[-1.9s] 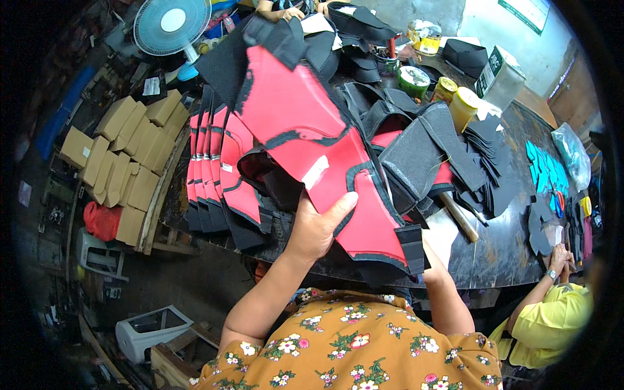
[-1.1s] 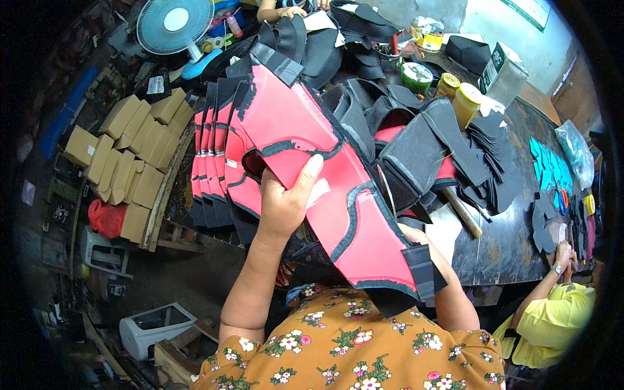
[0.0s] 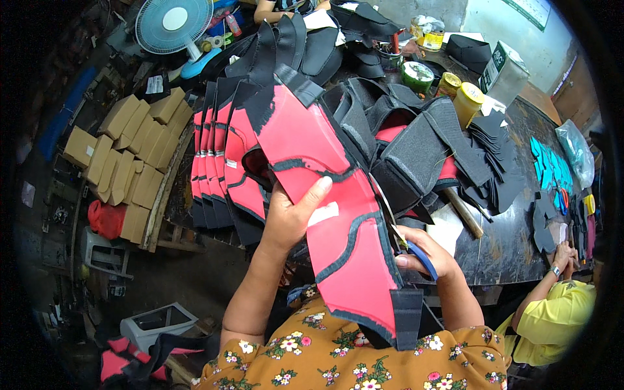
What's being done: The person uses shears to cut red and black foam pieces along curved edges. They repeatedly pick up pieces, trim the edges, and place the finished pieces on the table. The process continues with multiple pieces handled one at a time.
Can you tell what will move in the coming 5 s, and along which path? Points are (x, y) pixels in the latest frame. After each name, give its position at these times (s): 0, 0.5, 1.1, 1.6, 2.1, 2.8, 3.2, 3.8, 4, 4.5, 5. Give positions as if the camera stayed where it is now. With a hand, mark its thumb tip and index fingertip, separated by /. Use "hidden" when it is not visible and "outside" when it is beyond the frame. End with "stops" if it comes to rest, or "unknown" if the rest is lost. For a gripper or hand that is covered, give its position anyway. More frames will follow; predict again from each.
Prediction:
blue-handled shears: (398, 234) (400, 224) (398, 227) (383, 184) (399, 183) (403, 214) (403, 213) (417, 215) (491, 172) (486, 137) (524, 115)
red and black foam piece: (331, 200) (350, 214) (363, 244) (376, 253) (384, 254) (320, 251) (320, 252) (214, 133) (225, 130) (248, 130) (218, 104)
red and black foam piece: (417, 154) (417, 154) (417, 154) (417, 154) (417, 154) (417, 154) (417, 154) (417, 154) (417, 154) (422, 147) (448, 117)
left hand: (326, 183)/(324, 171) (344, 194)/(343, 183) (360, 231)/(360, 207) (348, 196)/(348, 172) (359, 197)/(358, 172) (317, 184)/(321, 156) (315, 190)/(321, 159) (213, 90)/(183, 54) (242, 150)/(244, 125) (241, 135)/(239, 117) (198, 108)/(197, 94)
right hand: (391, 261)/(392, 250) (389, 250)/(396, 244) (391, 255)/(383, 239) (382, 254)/(371, 229) (382, 232)/(375, 221) (400, 244)/(411, 238) (402, 245)/(417, 239) (409, 253)/(424, 238) (471, 182)/(486, 181) (466, 150)/(475, 149) (503, 119)/(510, 114)

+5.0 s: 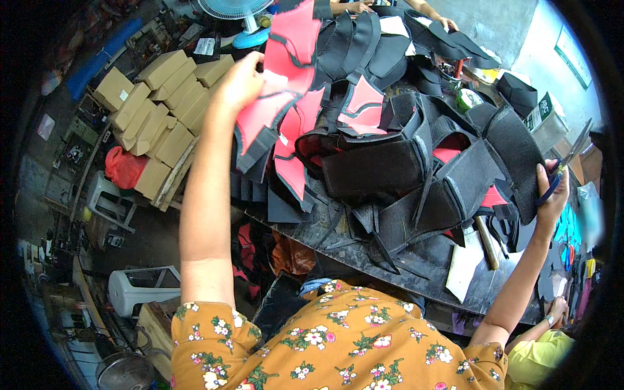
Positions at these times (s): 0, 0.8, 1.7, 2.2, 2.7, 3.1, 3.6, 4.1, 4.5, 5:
blue-handled shears: (560, 168) (421, 196) (458, 135) (494, 163) (499, 177) (465, 236) (461, 235) (458, 220) (462, 215) (463, 235)
red and black foam piece: (283, 78) (300, 113) stops
red and black foam piece: (497, 151) (440, 142) (400, 145) (440, 104) (450, 129) (425, 112) (424, 117) (402, 76) (419, 91) (423, 101)
left hand: (263, 76)/(264, 62) (457, 122)/(425, 90) (417, 100)/(418, 72) (460, 62)/(441, 28) (453, 173)/(456, 150) (420, 146)/(426, 127) (417, 149)/(422, 132) (426, 151)/(424, 116) (431, 178)/(435, 146) (444, 199)/(442, 161)
right hand: (542, 166)/(548, 164) (435, 216)/(445, 198) (462, 135)/(449, 156) (465, 177)/(463, 155) (469, 197)/(471, 182) (469, 269)/(467, 261) (457, 267)/(468, 253) (442, 251)/(446, 245) (451, 248)/(443, 240) (436, 251)/(443, 244)

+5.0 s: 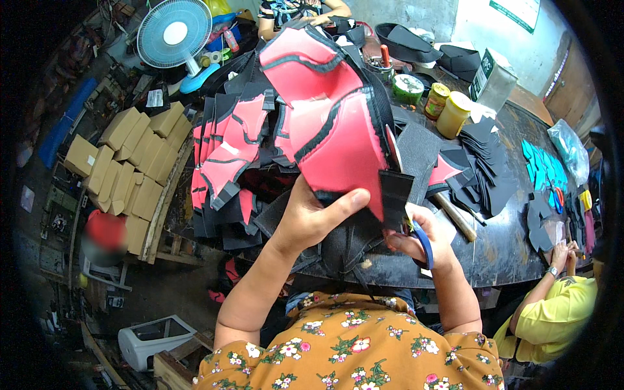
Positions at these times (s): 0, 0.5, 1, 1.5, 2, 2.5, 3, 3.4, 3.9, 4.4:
blue-handled shears: (409, 220) (425, 229) (431, 253) (417, 207) (407, 194) (414, 219) (405, 215) (405, 226) (401, 214) (413, 224)
red and black foam piece: (330, 105) (341, 120) (336, 130) (345, 145) (350, 178) (351, 182) (365, 197) (363, 200) (364, 208) (380, 223)
left hand: (364, 194)/(354, 158) (368, 179)/(360, 153) (379, 197)/(369, 173) (349, 186)/(305, 141) (349, 166)/(346, 161) (337, 161)/(339, 157) (354, 174)/(357, 175) (351, 176)/(353, 179) (355, 181)/(361, 177) (375, 202)/(381, 192)
right hand: (384, 243)/(390, 234) (397, 247)/(391, 216) (402, 245)/(395, 223) (423, 240)/(403, 226) (399, 249)/(392, 214) (407, 250)/(403, 239) (404, 272)/(393, 240) (399, 269)/(392, 244) (404, 274)/(398, 258) (407, 266)/(400, 256)

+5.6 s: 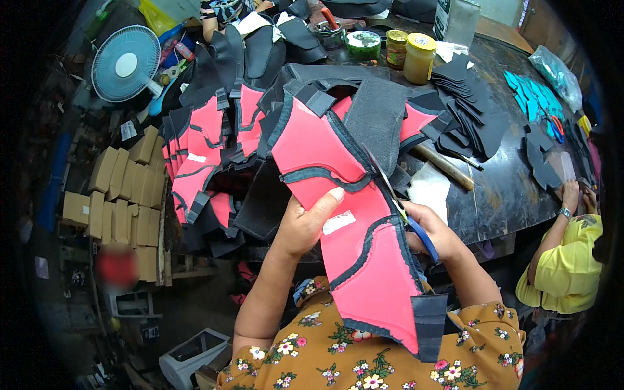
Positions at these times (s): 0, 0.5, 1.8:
red and black foam piece: (351, 210) (351, 216) (366, 239)
right hand: (388, 237)/(385, 223) (397, 247)/(396, 238) (386, 231)/(372, 215)

